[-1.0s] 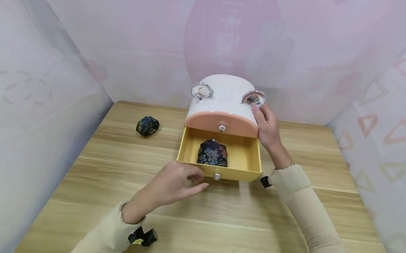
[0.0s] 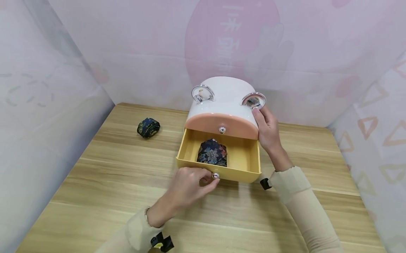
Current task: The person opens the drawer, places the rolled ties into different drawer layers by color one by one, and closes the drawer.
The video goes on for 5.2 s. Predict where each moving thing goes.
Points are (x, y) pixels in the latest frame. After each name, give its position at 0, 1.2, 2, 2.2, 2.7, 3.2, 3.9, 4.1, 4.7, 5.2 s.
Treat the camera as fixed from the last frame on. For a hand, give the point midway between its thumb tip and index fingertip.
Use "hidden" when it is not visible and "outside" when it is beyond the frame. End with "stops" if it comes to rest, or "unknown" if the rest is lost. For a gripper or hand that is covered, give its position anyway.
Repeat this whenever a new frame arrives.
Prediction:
yellow drawer with silver knob: (219, 157) (220, 152) (221, 150) (220, 150) (221, 147) (221, 145) (221, 144) stops
left hand: (211, 180) (213, 171) (212, 166) (213, 165) (213, 160) (213, 157) (213, 152) (213, 151) stops

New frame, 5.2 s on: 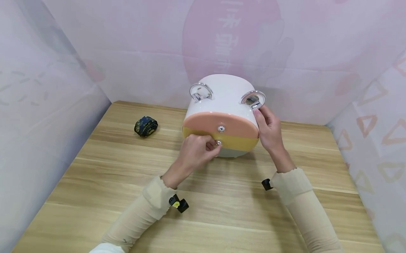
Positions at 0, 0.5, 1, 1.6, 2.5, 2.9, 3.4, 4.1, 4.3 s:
left hand: (212, 147) (207, 156) (207, 160) (211, 157) stops

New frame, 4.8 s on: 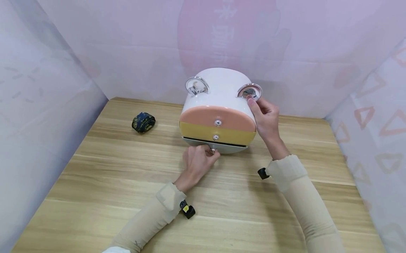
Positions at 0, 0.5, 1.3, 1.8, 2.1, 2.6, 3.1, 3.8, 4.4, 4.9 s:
gray-green drawer with silver knob: (216, 147) (215, 148) (215, 148) (215, 148) (214, 149) (215, 152) (215, 154) (214, 157) stops
left hand: (208, 154) (208, 156) (209, 156) (207, 157) (207, 159) (206, 164) (206, 170) (206, 175) (206, 178) (205, 180)

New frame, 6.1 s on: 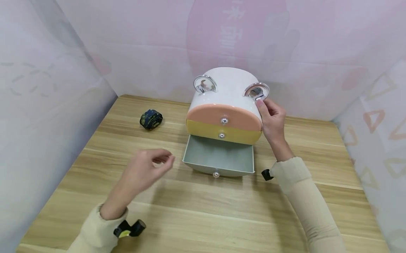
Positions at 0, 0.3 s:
left hand: (169, 158) (146, 140)

